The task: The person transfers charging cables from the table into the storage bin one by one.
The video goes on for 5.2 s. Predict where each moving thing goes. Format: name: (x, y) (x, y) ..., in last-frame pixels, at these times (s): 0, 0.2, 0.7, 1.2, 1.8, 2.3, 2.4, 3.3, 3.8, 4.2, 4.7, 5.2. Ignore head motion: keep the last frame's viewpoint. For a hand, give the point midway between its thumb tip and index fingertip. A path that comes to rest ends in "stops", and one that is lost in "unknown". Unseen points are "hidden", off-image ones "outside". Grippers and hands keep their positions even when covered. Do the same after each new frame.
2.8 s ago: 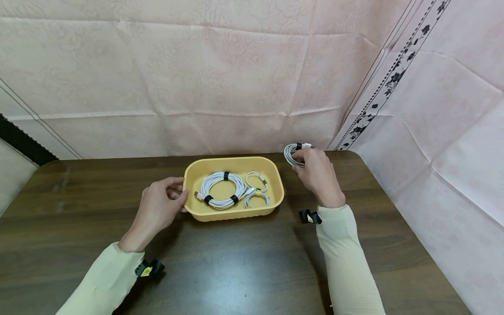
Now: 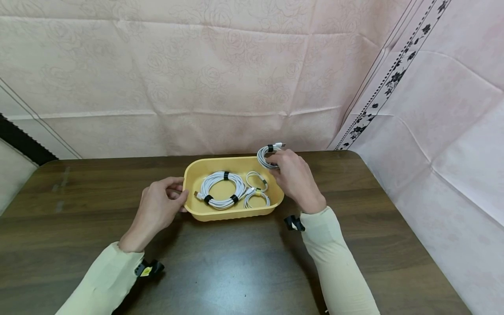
coiled white charging cable with black strap: (269, 156) (267, 157) (260, 159) (254, 161) (245, 164) (239, 168) (238, 169) (228, 172) (222, 175) (218, 178) (216, 184) hidden
right hand: (266, 167) (264, 168) (258, 172) (253, 173) (244, 176) (238, 178) (237, 179) (228, 182) (224, 186) (222, 188) (223, 193) unknown

